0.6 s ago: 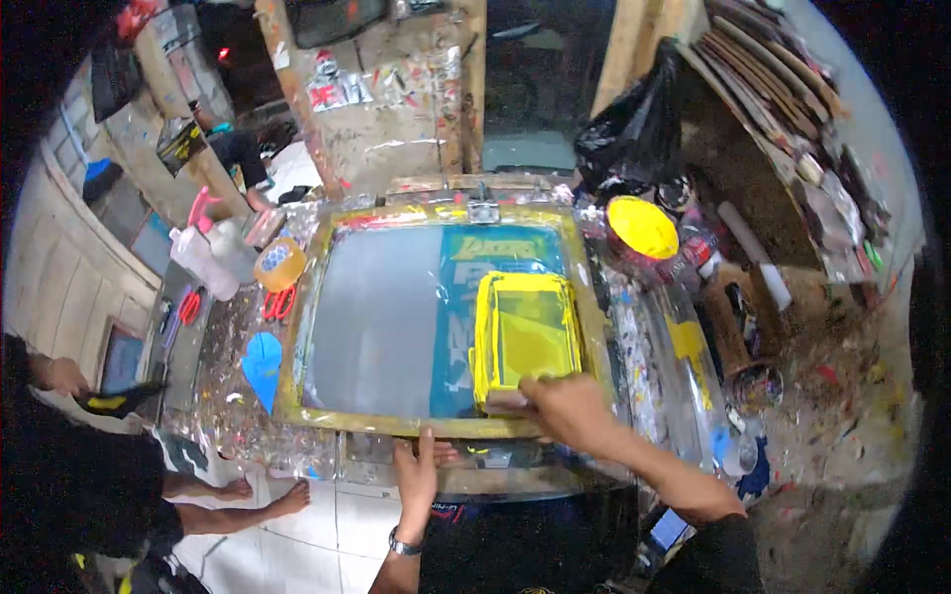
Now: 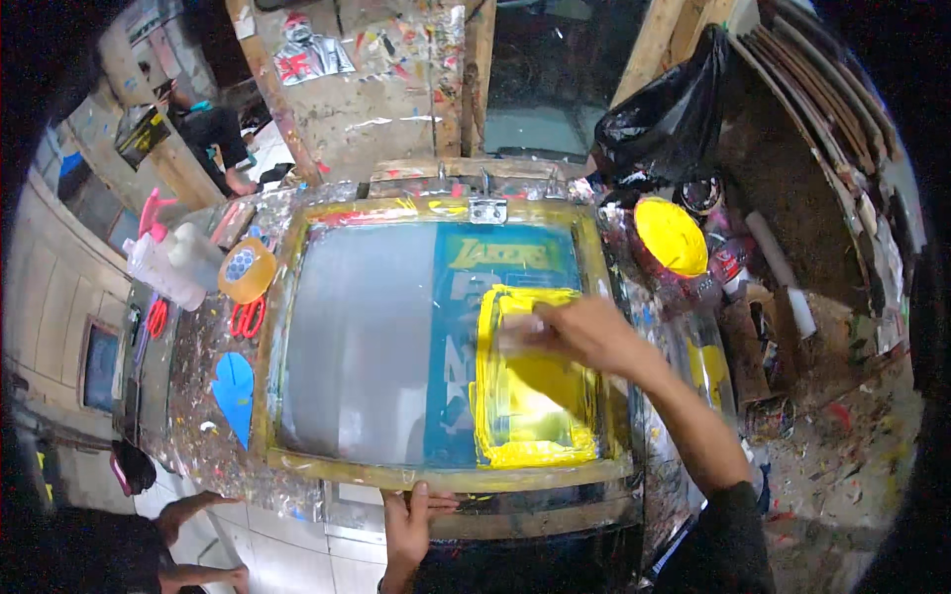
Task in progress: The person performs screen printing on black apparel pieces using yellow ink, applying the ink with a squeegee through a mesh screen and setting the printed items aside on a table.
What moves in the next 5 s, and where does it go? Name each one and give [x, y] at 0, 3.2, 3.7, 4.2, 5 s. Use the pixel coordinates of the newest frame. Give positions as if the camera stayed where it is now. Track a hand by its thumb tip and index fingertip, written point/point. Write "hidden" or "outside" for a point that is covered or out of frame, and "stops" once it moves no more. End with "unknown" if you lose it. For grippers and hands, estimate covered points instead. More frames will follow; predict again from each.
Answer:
small squeegee: [528, 327] hidden hidden hidden [521, 439]
left hand: [420, 482]/[406, 468] [488, 483]/[484, 432] [496, 489]/[494, 440] [500, 485]/[488, 427] [410, 469]/[407, 465]

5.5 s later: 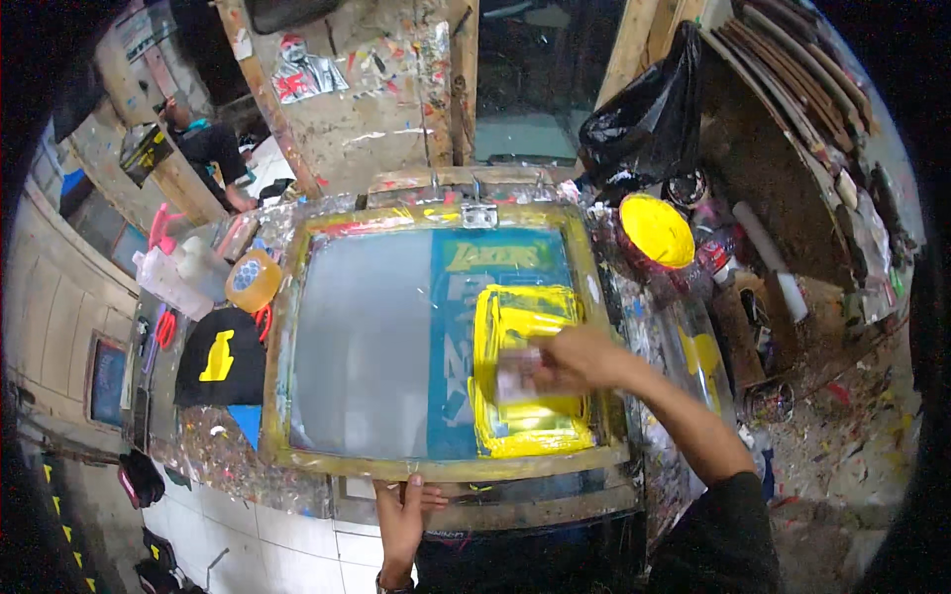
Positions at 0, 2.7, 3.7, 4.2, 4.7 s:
wooden screen printing frame: [441, 342] hidden [416, 109] [410, 135] [405, 160]
black fabric cap panel: hidden [380, 438] [232, 398] stops
left hand: [414, 474]/[398, 470] [287, 448]/[269, 442] [266, 447]/[226, 439] [508, 479]/[499, 434] [506, 479]/[499, 431]

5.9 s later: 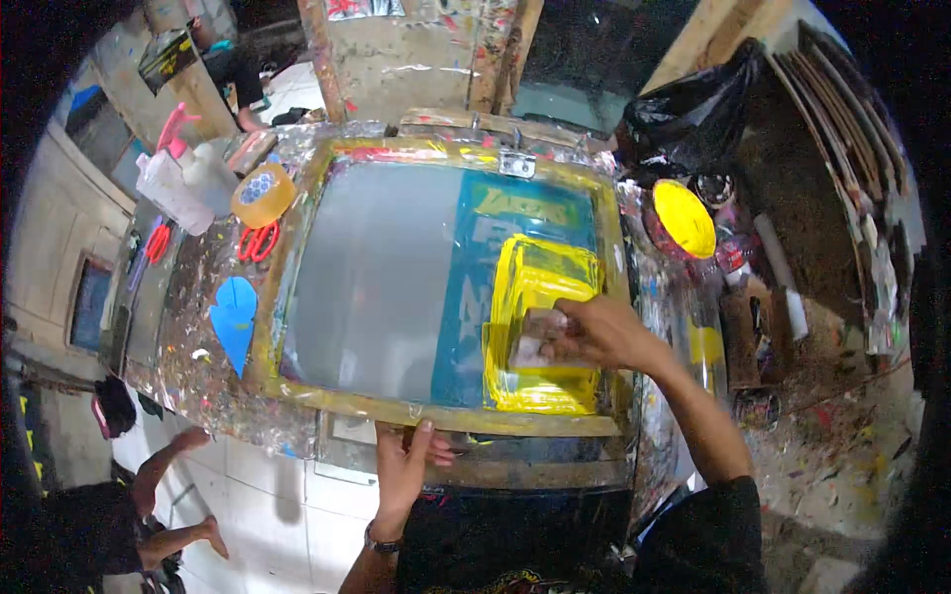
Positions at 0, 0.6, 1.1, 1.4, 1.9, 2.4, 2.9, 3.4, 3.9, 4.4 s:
wooden screen printing frame: [449, 285] [456, 288] [455, 285] [472, 288] [548, 100] [468, 67] [482, 51] [504, 178] [459, 281] [454, 281]
small squeegee: [542, 336] [561, 361] [537, 361] [548, 396] [658, 37] [651, 65] [642, 95] [632, 125] [528, 392] [538, 351]
black fabric cap panel: hidden hidden hidden hidden [514, 324] [130, 335] [158, 344] stops
black fabric cap panel: hidden hidden hidden hidden hidden [540, 352] [548, 341] [566, 363] hidden hidden
left hand: [426, 422]/[412, 414] [429, 421]/[409, 413] [421, 417]/[409, 410] [395, 417]/[391, 413] [464, 265]/[442, 239] [153, 413]/[125, 419] [503, 438]/[507, 387] [491, 414]/[450, 345] [428, 413]/[422, 410] [429, 421]/[413, 415]
right hand: [553, 336]/[570, 313] [570, 366]/[585, 355] [560, 367]/[562, 355] [540, 409]/[581, 389] [654, 35]/[692, 62] outside outside/[708, 17] [618, 132]/[673, 144] [548, 400]/[550, 385] [550, 354]/[555, 328]

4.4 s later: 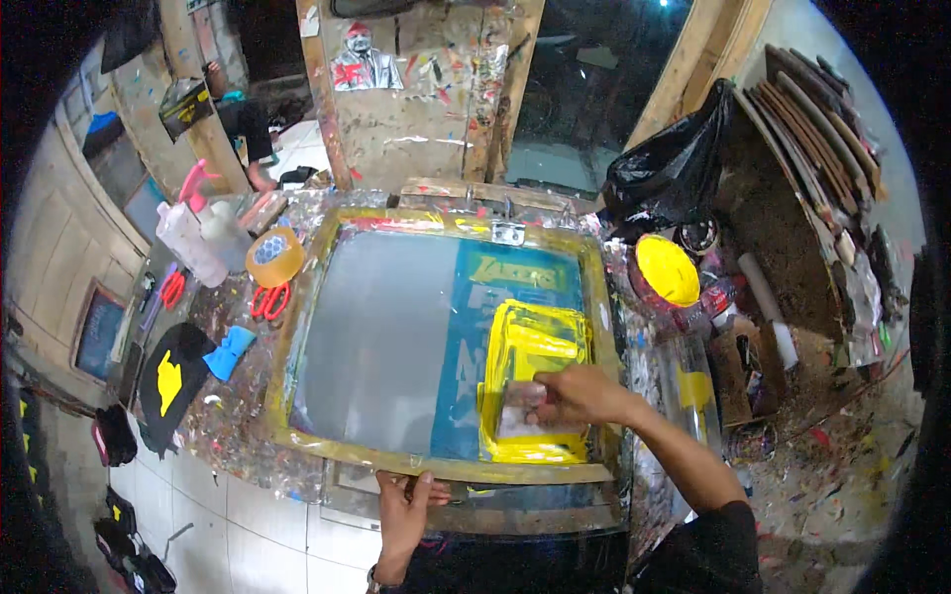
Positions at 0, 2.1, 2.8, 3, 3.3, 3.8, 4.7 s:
wooden screen printing frame: [449, 345] [466, 145] [474, 143] [458, 141] [486, 323] [451, 347] [442, 351]
small squeegee: [528, 407] hidden hidden [648, 51] [593, 308] [531, 434] [545, 383]
black fabric cap panel: hidden [527, 408] [542, 400] [541, 404] [562, 457] stops
left hand: [426, 473]/[411, 468] [282, 482]/[246, 475] [502, 489]/[500, 442] [502, 487]/[498, 440] [433, 437]/[392, 392] [402, 469]/[390, 467] [400, 478]/[385, 468]
right hand: [538, 409]/[544, 386] [631, 33]/[648, 38] [610, 11]/[677, 78] [619, 49]/[663, 78] [577, 328]/[623, 293] [556, 436]/[555, 424] [564, 396]/[571, 387]

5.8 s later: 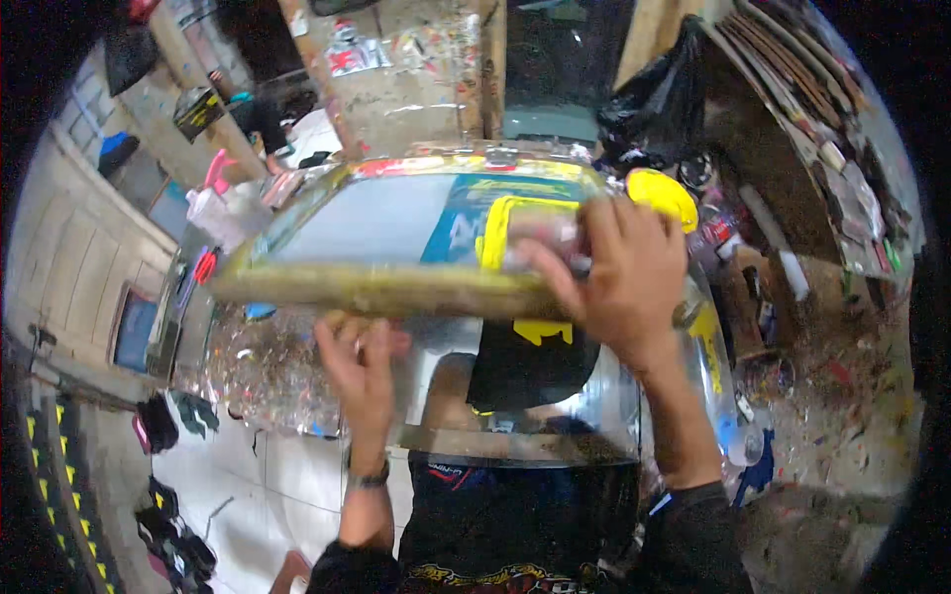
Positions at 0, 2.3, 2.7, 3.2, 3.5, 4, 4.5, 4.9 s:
wooden screen printing frame: [438, 238] [434, 104] [428, 119] [443, 251] [449, 279] stops
small squeegee: [547, 235] hidden hidden [539, 286] [521, 359] [524, 316] [524, 346] [525, 331]
black fabric cap panel: hidden [538, 325] [532, 331] [527, 394] stops
left hand: [385, 317]/[368, 309] [485, 414]/[489, 371] [490, 417]/[490, 372] [410, 349]/[378, 335] [416, 397]/[408, 395] [421, 407]/[405, 399] [416, 403]/[399, 397] [413, 403]/[406, 400]
right hand: [538, 248]/[599, 232] outside/[592, 15] [524, 9]/[601, 46] [536, 290]/[569, 265] [538, 365]/[541, 345] [533, 313]/[543, 292] [533, 337]/[536, 317] [543, 333]/[549, 319]

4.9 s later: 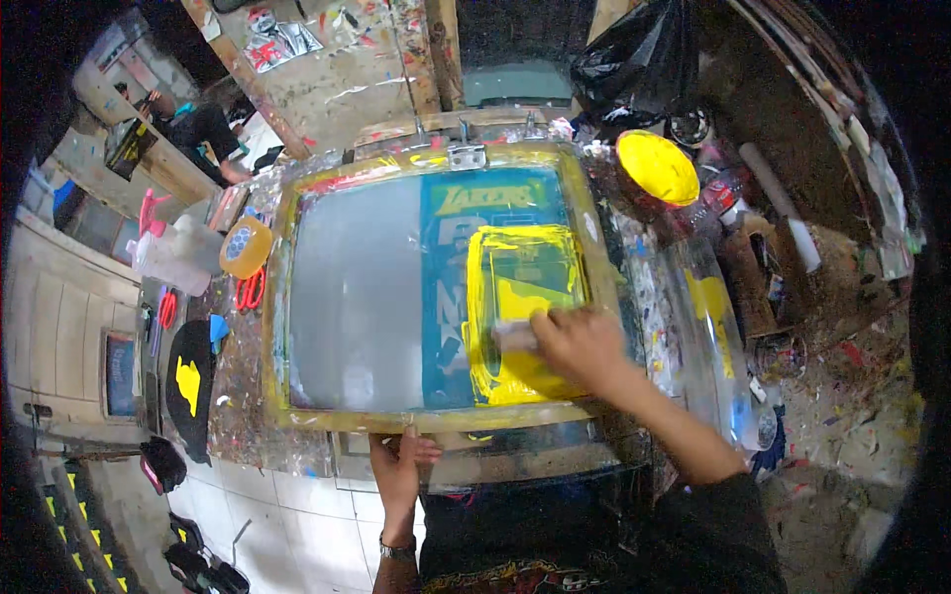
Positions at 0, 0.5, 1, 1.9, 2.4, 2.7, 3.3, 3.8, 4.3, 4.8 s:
wooden screen printing frame: [431, 290] [427, 283] [414, 89] [370, 118] [378, 72] [369, 92] [429, 284] [427, 283] [429, 278] [433, 144]
small squeegee: [519, 337] [520, 356] outside hidden hidden outside [515, 345] [500, 229] [519, 384] [547, 33]
black fabric cap panel: [532, 444] [532, 444] [500, 326] [206, 420] [206, 420] [206, 420] hidden hidden hidden hidden
left hand: [408, 428]/[400, 422] [344, 410]/[333, 398] [393, 313]/[370, 305] [417, 424]/[392, 381] [515, 424]/[504, 375] [514, 426]/[502, 374] [412, 407]/[404, 405] [417, 418]/[410, 414] [404, 413]/[394, 415] [443, 258]/[404, 243]
right hand: [539, 336]/[544, 320] [513, 357]/[572, 329] outside outside outside outside [524, 361]/[541, 338] [513, 242]/[513, 223] [518, 401]/[540, 375] [497, 32]/[591, 44]

